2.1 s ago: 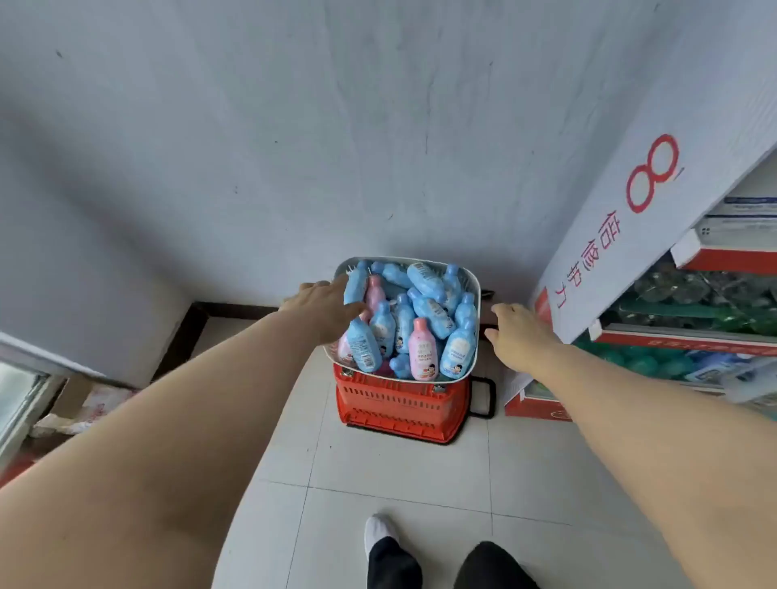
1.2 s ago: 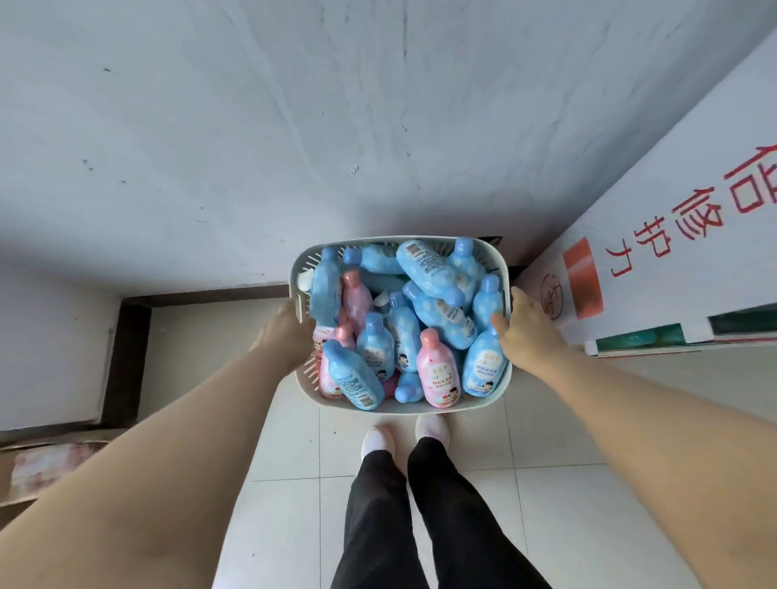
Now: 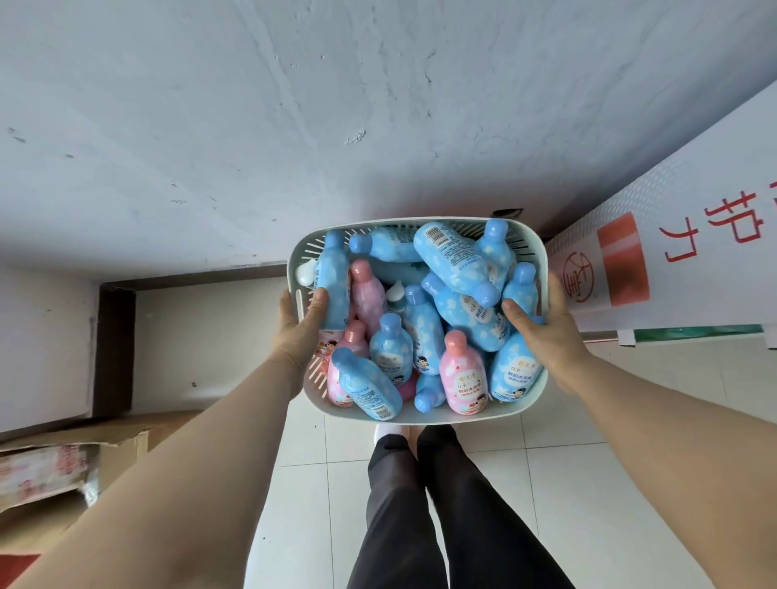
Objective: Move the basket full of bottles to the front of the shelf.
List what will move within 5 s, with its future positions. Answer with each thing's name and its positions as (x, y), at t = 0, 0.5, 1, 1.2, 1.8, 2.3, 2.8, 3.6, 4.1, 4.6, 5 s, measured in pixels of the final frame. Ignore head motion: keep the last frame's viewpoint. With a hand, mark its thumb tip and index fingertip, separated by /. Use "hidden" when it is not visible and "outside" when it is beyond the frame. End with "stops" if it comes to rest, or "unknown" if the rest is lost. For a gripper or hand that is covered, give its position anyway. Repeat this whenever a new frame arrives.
pale plastic basket of bottles: (419, 319) (431, 344) (489, 462) (549, 544) outside outside outside outside outside outside outside
left hand: (328, 283)/(305, 283) (327, 308)/(298, 306) (406, 377)/(369, 346) (509, 463)/(448, 395) outside outside outside outside outside outside outside
right hand: (501, 303)/(536, 269) (524, 312)/(545, 273) (609, 499)/(661, 457) outside/(732, 573) outside outside outside outside outside outside outside

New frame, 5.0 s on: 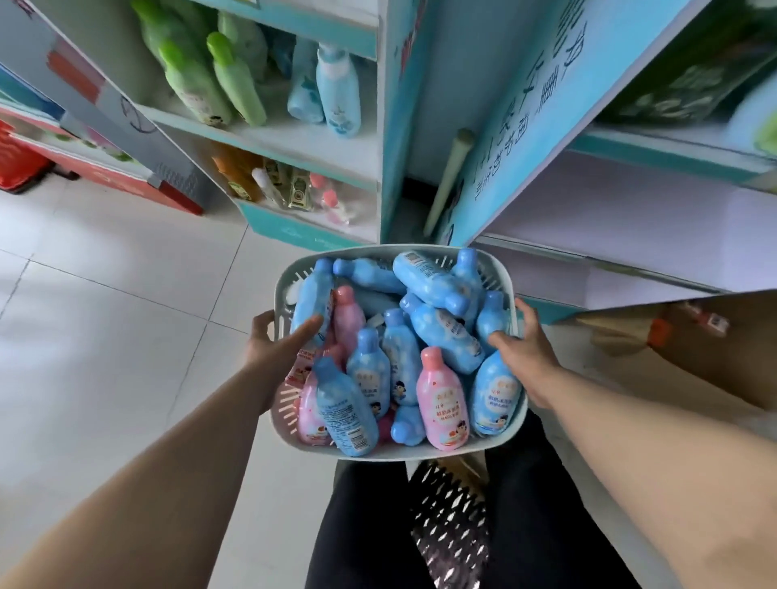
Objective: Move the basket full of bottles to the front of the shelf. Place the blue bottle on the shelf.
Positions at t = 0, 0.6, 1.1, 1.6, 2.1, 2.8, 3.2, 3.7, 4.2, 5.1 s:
pale plastic basket of bottles: (398, 352) (491, 384) (513, 375) stops
small blue bottle: (429, 281) (429, 281) (429, 281) (429, 281) (429, 281) (429, 281) (552, 357) (537, 329) (516, 322) (580, 345)
small blue bottle: (444, 334) (444, 334) (444, 334) (444, 334) (444, 334) (444, 334) (444, 334) (444, 334) (552, 380) (664, 446)
left hand: (323, 318)/(283, 314) (443, 346)/(399, 331) (486, 342)/(449, 328) (478, 340)/(455, 333) (505, 347)/(508, 334) (521, 332)/(527, 318) (510, 343)/(521, 327) (525, 335)/(527, 311) (513, 327)/(506, 309) (586, 350)/(578, 320)
right hand: (490, 333)/(510, 299) (568, 385)/(586, 359) (566, 379)/(581, 363) (550, 371)/(563, 357) (562, 387)/(566, 366) (552, 360)/(555, 344) (552, 353)/(548, 340) (547, 336)/(557, 317) (520, 362)/(522, 341) (637, 367)/(667, 351)

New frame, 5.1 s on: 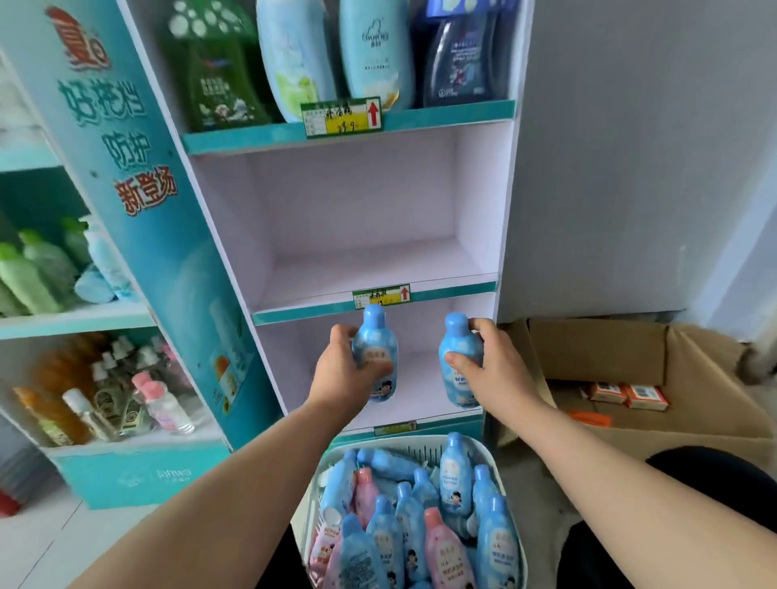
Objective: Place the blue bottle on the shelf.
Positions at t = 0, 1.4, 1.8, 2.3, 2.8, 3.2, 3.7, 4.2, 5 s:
small blue bottle: (375, 355) (441, 240) (446, 225) (441, 214) stops
small blue bottle: (460, 361) (515, 282) (506, 279) (503, 274) (502, 268) (476, 230) (441, 244) (453, 229) (453, 220)
left hand: (387, 359)/(361, 333) (450, 247)/(443, 192) (455, 229)/(446, 179) (450, 219)/(442, 173) (460, 235)/(468, 207) (484, 251)/(474, 216) (449, 256)/(434, 226) (452, 241)/(450, 184) (451, 231)/(441, 176)
right hand: (448, 351)/(462, 322) (506, 269)/(524, 240) (497, 264)/(512, 240) (496, 262)/(508, 238) (493, 255)/(510, 225) (480, 211)/(492, 183) (491, 282)/(477, 269) (500, 282)/(476, 271) (491, 288)/(479, 274)

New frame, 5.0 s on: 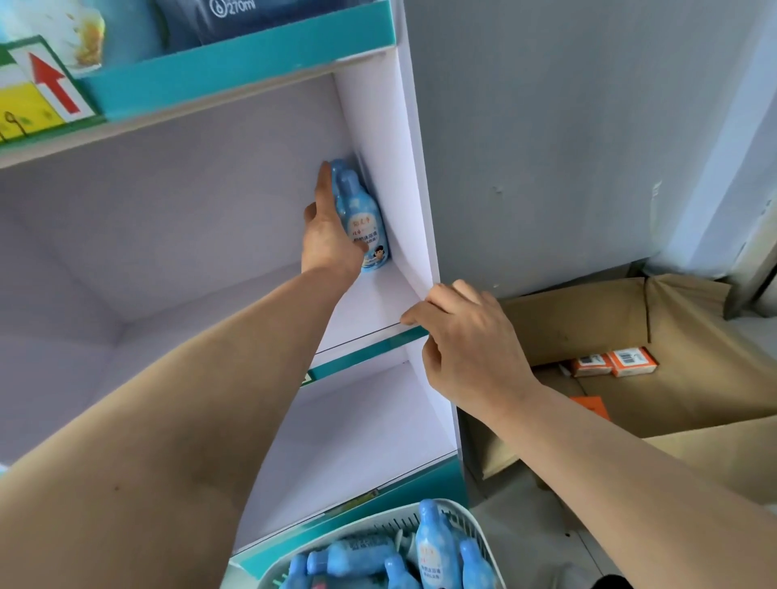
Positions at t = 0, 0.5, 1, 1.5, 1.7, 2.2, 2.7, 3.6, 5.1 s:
small blue bottle: (296, 576) (296, 576) (296, 576) (296, 576) outside (307, 565) (333, 556) (314, 324) (374, 242)
small blue bottle: (437, 548) (437, 548) (437, 548) (438, 562) (446, 550) (448, 549) (438, 549) (454, 384) (426, 331)
left hand: (360, 245)/(324, 165) (314, 277)/(321, 252) (322, 501)/(327, 471) outside outside/(281, 588) outside/(287, 576) outside/(302, 557) (314, 414)/(253, 324) (373, 273)/(378, 263)
right hand: (430, 337)/(408, 320) (430, 361)/(406, 328) (428, 518)/(407, 479) (416, 563)/(398, 535) (449, 558)/(437, 522) (423, 554)/(436, 510) (412, 563)/(423, 525) (441, 431)/(455, 359) (427, 337)/(431, 282)

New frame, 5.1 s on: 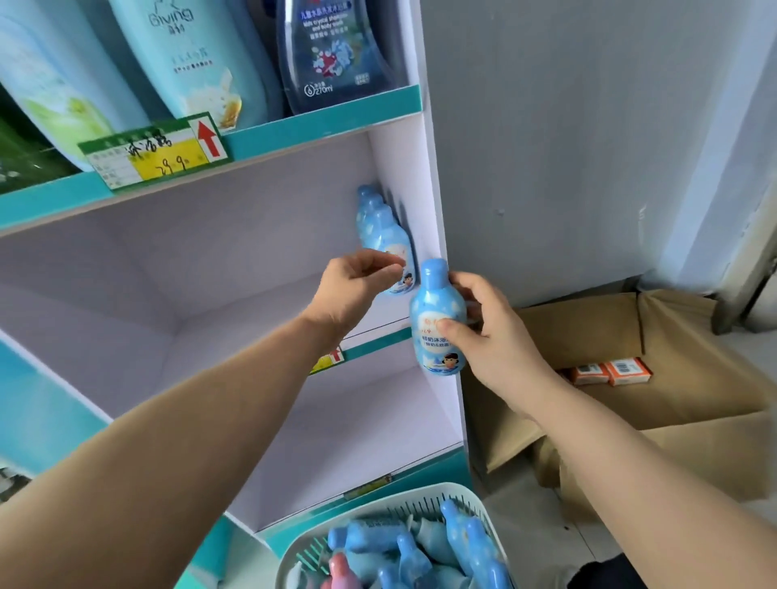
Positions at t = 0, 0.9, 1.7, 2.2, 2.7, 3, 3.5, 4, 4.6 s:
small blue bottle: (438, 319) (403, 271) (416, 265) stops
small blue bottle: outside outside outside outside outside outside outside outside (291, 582)
small blue bottle: (495, 577) (495, 577) (495, 577) (495, 577) (495, 577) outside (406, 576) (371, 573) (376, 562)
left hand: (398, 272)/(402, 265) (399, 280)/(383, 260) (381, 422)/(382, 408) (346, 578)/(346, 558) (358, 562)/(367, 543) outside/(341, 577) outside outside/(305, 562) (297, 574)/(280, 538)
right hand: (440, 320)/(443, 277) (452, 328)/(448, 261) (447, 449)/(430, 416) (481, 570)/(461, 536) outside/(487, 557) outside/(468, 582) (414, 559)/(410, 533) (374, 552)/(378, 527) (372, 537)/(381, 510)

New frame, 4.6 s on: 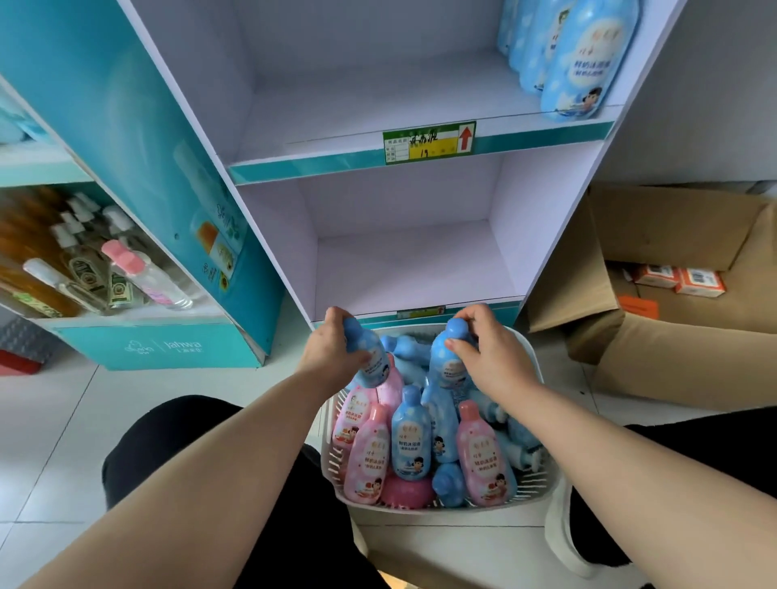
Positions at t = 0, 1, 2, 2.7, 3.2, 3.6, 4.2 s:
small blue bottle: (365, 353) outside (494, 0) outside outside stops
small blue bottle: (450, 356) (624, 150) (597, 121) (591, 117) (551, 38) (477, 45) (485, 22)
left hand: (364, 352)/(351, 322) (486, 0)/outside (468, 31)/outside (458, 12)/outside (531, 84)/(534, 30) (487, 73)/(464, 21) (478, 46)/outside
right hand: (447, 338)/(458, 320) (625, 103)/(638, 69) (592, 85)/(607, 59) (581, 78)/(596, 58) outside (533, 113)/(531, 91) (551, 145)/(532, 110)

